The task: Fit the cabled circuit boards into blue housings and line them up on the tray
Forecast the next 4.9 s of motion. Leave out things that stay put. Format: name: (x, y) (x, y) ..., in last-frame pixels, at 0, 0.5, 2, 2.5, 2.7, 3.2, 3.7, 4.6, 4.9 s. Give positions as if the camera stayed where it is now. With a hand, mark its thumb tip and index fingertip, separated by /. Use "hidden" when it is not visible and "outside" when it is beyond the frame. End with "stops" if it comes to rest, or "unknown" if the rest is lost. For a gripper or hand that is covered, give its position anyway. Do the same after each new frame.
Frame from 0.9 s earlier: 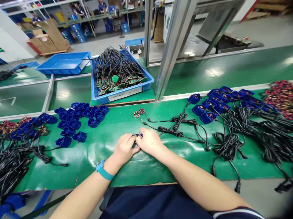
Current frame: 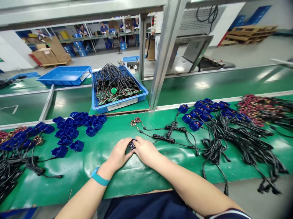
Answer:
blue housing with cabled circuit board: (132, 145) (204, 66) (163, 114) stops
blue plastic housing: (91, 131) hidden (120, 139) (121, 139) (122, 141) (126, 143) stops
round circuit board with black cable: (133, 123) (133, 123) (132, 140) (132, 138) (128, 141) (127, 142) stops
left hand: (134, 154)/(132, 140) (103, 134)/(95, 127) (122, 143)/(120, 134) (124, 141)/(121, 133) (125, 145)/(120, 133) (127, 147)/(123, 137) (127, 148)/(124, 137) (128, 146)/(128, 141) (128, 147)/(129, 141)
right hand: (132, 150)/(132, 143) (200, 74)/(208, 66) (132, 143)/(131, 138) (131, 141)/(130, 137) (128, 145)/(126, 139) (128, 146)/(124, 138) (128, 145)/(125, 139) (131, 146)/(133, 136) (133, 144)/(132, 139)

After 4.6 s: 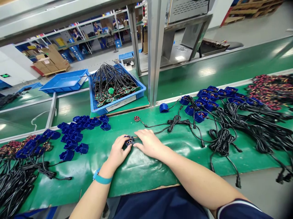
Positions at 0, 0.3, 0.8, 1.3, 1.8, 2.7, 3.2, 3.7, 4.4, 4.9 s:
blue plastic housing: (129, 142) (128, 142) (129, 143) (130, 142) (128, 144) (132, 148) (132, 144) stops
round circuit board with black cable: (129, 142) (129, 142) (129, 143) (130, 142) (128, 144) (134, 147) (132, 144) stops
left hand: (130, 145)/(130, 140) (130, 146)/(131, 139) (132, 148)/(128, 138) (131, 148)/(129, 138) (131, 147)/(128, 138) (134, 150)/(134, 144) (136, 150)/(133, 140) (135, 149)/(133, 141) stops
right hand: (133, 145)/(134, 135) (135, 143)/(134, 138) (131, 155)/(128, 143) (133, 159)/(128, 143) (132, 156)/(128, 141) (139, 137)/(135, 137) (136, 141)/(136, 144) (133, 141)/(135, 137) (131, 143)/(133, 137) (131, 145)/(132, 139)

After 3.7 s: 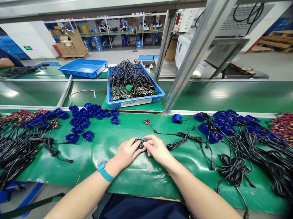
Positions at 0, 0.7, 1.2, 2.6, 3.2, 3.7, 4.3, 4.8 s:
blue plastic housing: (141, 145) (140, 145) (140, 144) (142, 146) (139, 145) (140, 145) (143, 141) (164, 118)
round circuit board with black cable: (141, 145) (141, 145) (141, 144) (142, 146) (139, 145) (140, 145) (143, 141) (164, 118)
blue plastic housing: (115, 120) (115, 120) (115, 120) (115, 120) (115, 120) (115, 120) (115, 120) (124, 128)
left hand: (142, 150)/(141, 142) (143, 151)/(140, 142) (142, 149)/(141, 143) (142, 151)/(142, 144) (141, 149)/(140, 141) (141, 149)/(141, 141) (143, 155)/(141, 135) (125, 133)/(124, 128)
right hand: (143, 143)/(144, 139) (141, 144)/(141, 138) (140, 145)/(139, 140) (144, 143)/(144, 144) (140, 156)/(140, 144) (142, 154)/(143, 145) (147, 143)/(144, 141) (167, 120)/(168, 121)

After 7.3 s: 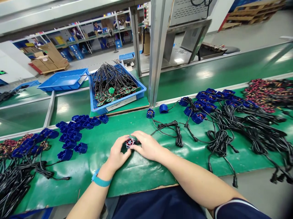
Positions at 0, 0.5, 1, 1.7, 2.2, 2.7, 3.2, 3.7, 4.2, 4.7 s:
right hand: (131, 146)/(129, 136) (134, 144)/(134, 137) (133, 152)/(130, 140) (134, 154)/(132, 141) (138, 141)/(136, 143) (138, 143)/(137, 145) (138, 138)/(138, 144) (137, 139)/(136, 140) (138, 142)/(137, 140) (135, 144)/(134, 145)

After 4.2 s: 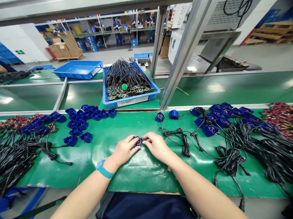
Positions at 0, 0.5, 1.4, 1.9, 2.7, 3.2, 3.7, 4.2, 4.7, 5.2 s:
blue housing with cabled circuit board: (174, 114) (174, 114) (174, 114) (174, 114) (174, 114) (174, 114) (172, 112) (170, 113) (164, 126) (170, 127)
blue plastic housing: (159, 117) (159, 117) (159, 117) (159, 117) (159, 117) (159, 117) (159, 117) (159, 117) (154, 125) (161, 124)
round circuit board with black cable: (159, 117) (159, 117) (159, 117) (159, 117) (159, 117) (159, 117) (159, 117) (159, 117) (154, 124) (161, 123)
blue plastic housing: (137, 142) (137, 143) (137, 143) (139, 143) (141, 141) (141, 140) (138, 135) (138, 136) (150, 131) (157, 130)
round circuit board with black cable: (138, 142) (137, 143) (138, 144) (139, 142) (141, 141) (141, 141) (138, 135) (138, 135) (150, 130) (157, 129)
left hand: (139, 148)/(140, 139) (141, 148)/(140, 140) (140, 148)/(140, 141) (140, 148)/(139, 142) (141, 147)/(138, 139) (141, 147)/(141, 137) (137, 140)/(137, 133) (137, 140)/(137, 132) (148, 137)/(148, 124) (62, 142)/(61, 137)
right hand: (144, 142)/(143, 140) (142, 144)/(140, 144) (146, 147)/(140, 144) (141, 143)/(138, 140) (141, 146)/(142, 137) (137, 151)/(140, 139) (175, 115)/(175, 108) (166, 113)/(169, 112) (147, 135)/(148, 123) unknown

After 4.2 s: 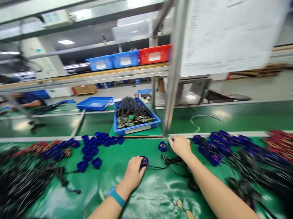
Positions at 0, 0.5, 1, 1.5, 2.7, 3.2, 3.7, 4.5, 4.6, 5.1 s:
blue housing with cabled circuit board: (172, 140) (168, 153) (173, 153) (179, 154) (169, 154) hidden hidden hidden hidden hidden
blue plastic housing: (163, 147) (158, 151) (165, 150) (172, 149) (157, 151) hidden hidden hidden hidden hidden
round circuit board with black cable: (163, 146) (158, 151) (165, 150) (171, 148) (157, 151) hidden hidden hidden hidden hidden
blue plastic housing: (144, 162) (155, 158) (161, 156) (168, 155) (158, 161) hidden hidden hidden hidden hidden
round circuit board with black cable: (144, 161) (155, 157) (161, 156) (168, 154) hidden hidden hidden hidden hidden hidden
left hand: (143, 167)/(143, 159) (153, 164)/(153, 150) (78, 165)/(77, 161) (71, 157)/(69, 154) (112, 172)/(111, 166) (113, 175)/(113, 166) (44, 159)/(53, 144) (54, 162)/(59, 152) (54, 162)/(60, 152) (57, 160)/(59, 151)
right hand: (168, 140)/(171, 139) (153, 162)/(153, 149) unknown

